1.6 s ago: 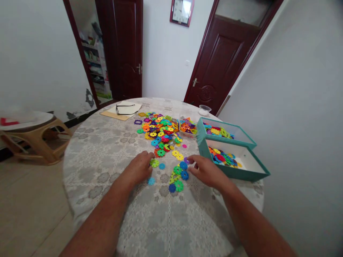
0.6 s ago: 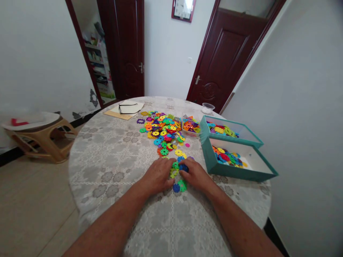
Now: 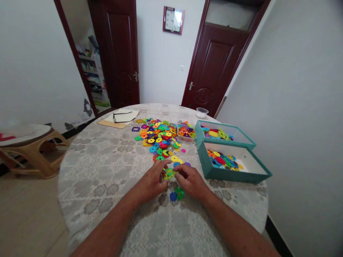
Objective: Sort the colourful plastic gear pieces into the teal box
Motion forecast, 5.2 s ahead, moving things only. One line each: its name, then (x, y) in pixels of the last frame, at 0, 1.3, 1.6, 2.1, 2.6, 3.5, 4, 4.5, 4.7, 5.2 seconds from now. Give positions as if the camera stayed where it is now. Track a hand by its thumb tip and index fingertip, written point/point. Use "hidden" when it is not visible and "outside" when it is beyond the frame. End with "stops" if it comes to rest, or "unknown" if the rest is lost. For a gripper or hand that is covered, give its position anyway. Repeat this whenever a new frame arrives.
bunch of lime-green gear discs: (169, 173) hidden hidden (171, 175) (168, 176) (184, 171) (182, 174) (180, 175) (179, 177) (184, 166)
left hand: (165, 181)/(172, 163) (153, 174)/(156, 169) (159, 177)/(161, 169) (164, 180)/(164, 171) (163, 179)/(163, 173) (162, 178)/(163, 174) (162, 178)/(163, 172) (166, 177)/(169, 173) (167, 177)/(168, 174) (167, 174)/(168, 170)
right hand: (178, 175)/(173, 172) (189, 170)/(184, 166) (187, 171)/(184, 165) (180, 179)/(178, 174) (173, 181)/(172, 177) (183, 176)/(178, 169) (181, 181)/(179, 175) (182, 181)/(175, 175) (181, 183)/(172, 171) (182, 168)/(183, 168)

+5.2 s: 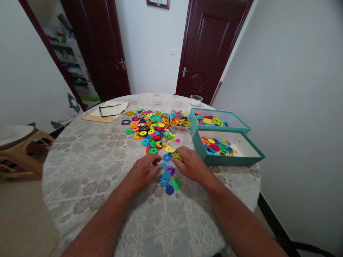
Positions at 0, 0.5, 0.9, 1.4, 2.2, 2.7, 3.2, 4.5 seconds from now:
green gear disc: (175, 184) (175, 184) (173, 172) (170, 159) (168, 154) (164, 160) (165, 159) hidden
dark blue gear disc: (170, 190) (170, 190) (169, 188) (171, 165) (168, 162) (168, 165) (167, 163) hidden
light blue gear disc: (164, 181) (164, 181) (165, 181) (166, 162) (165, 160) (162, 164) (162, 158) hidden
left hand: (160, 166)/(161, 161) (145, 178)/(145, 175) (147, 194)/(147, 187) (161, 164)/(162, 161) (163, 166)/(162, 161) (161, 169)/(161, 163) (162, 163)/(162, 157) (161, 165)/(161, 161)
right hand: (176, 158)/(176, 158) (191, 154)/(192, 154) (172, 193)/(175, 188) (174, 160)/(174, 158) (171, 156)/(171, 157) (167, 170)/(163, 159) (166, 166)/(165, 162) (203, 141)/(201, 135)

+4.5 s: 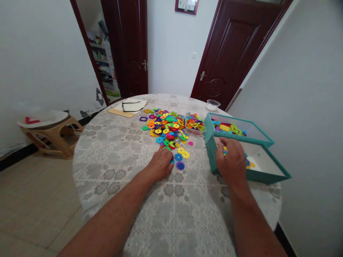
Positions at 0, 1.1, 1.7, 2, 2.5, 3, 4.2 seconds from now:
purple gear disc: (181, 166) (185, 159) hidden hidden hidden hidden hidden
bunch of yellow and blue gear discs: (183, 153) (183, 153) (183, 153) (181, 153) (183, 157) (178, 161) (183, 152)
left hand: (172, 164)/(173, 161) (175, 160)/(179, 159) (176, 167)/(180, 163) (177, 167)/(178, 164) (177, 165)/(179, 160) (176, 165)/(179, 158) (161, 152)/(165, 147)
right hand: (220, 148)/(218, 141) (185, 160)/(182, 159) (206, 151)/(200, 143) (185, 157)/(186, 154) (186, 160)/(188, 156) (182, 163)/(179, 158) (184, 154)/(181, 149)

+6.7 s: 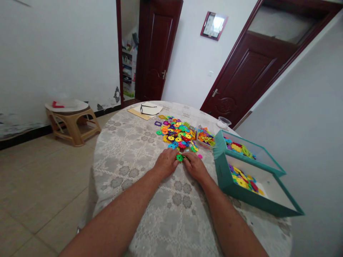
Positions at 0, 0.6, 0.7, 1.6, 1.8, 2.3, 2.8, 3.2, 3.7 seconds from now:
red gear disc: hidden (194, 156) (201, 155) hidden hidden hidden hidden hidden hidden
small stack of green gear discs: (180, 157) (182, 159) (182, 159) (181, 159) (186, 161) (236, 161) hidden hidden hidden
orange square gear frame: hidden hidden hidden hidden (179, 158) (181, 155) (194, 167) (211, 161) hidden
left hand: (177, 161)/(179, 154) (177, 162)/(179, 158) (177, 162)/(179, 158) (177, 161)/(179, 150) (176, 162)/(180, 152) (177, 160)/(181, 148) (191, 169)/(191, 157) (189, 166)/(188, 164) (189, 166)/(187, 165)
right hand: (185, 159)/(181, 155) (196, 152)/(194, 156) (204, 151)/(203, 155) (184, 164)/(178, 158) (188, 164)/(183, 162) (233, 162)/(231, 159) (203, 171)/(197, 163) (216, 162)/(211, 160) (212, 166)/(205, 159)

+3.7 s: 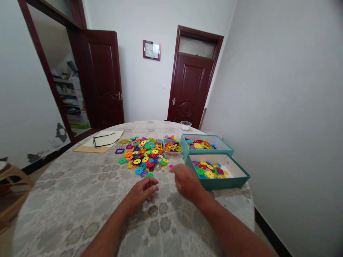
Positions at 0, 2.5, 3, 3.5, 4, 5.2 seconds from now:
heap of colourful gear pieces: (145, 154) (149, 164) (153, 179) (153, 199) (149, 201) (157, 196)
left hand: (158, 187)/(157, 186) (160, 149)/(158, 146) (165, 164)/(164, 159) (171, 185)/(169, 178) (122, 193)/(110, 188) (158, 219)/(160, 180)
right hand: (178, 175)/(171, 171) (162, 204)/(157, 203) (168, 189)/(161, 187) (175, 183)/(170, 179) (174, 182)/(173, 175) (169, 182)/(166, 173)

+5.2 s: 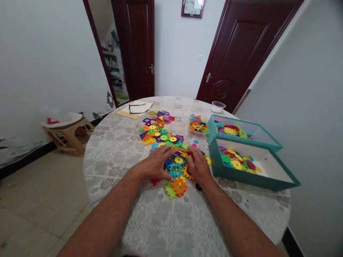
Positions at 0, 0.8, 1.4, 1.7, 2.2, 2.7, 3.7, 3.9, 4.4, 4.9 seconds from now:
stack of blue and yellow gear rings: hidden (191, 166) (191, 162) (183, 163) (182, 164) (182, 170) (182, 166) (181, 164) stops
left hand: (172, 183)/(179, 153) (173, 158)/(176, 153) (174, 158)/(176, 156) (179, 164)/(180, 158) (176, 164)/(180, 162) (179, 169)/(183, 160) (178, 168)/(179, 166) (177, 166)/(178, 164) (177, 163)/(177, 161) (182, 168)/(177, 161)
right hand: (187, 157)/(186, 148) (195, 165)/(194, 160) (192, 161)/(191, 159) (184, 166)/(182, 163) (193, 175)/(187, 171) (187, 172)/(180, 167) (191, 162)/(189, 162) (196, 157)/(194, 157) (187, 165)/(185, 163) (183, 168)/(182, 162)

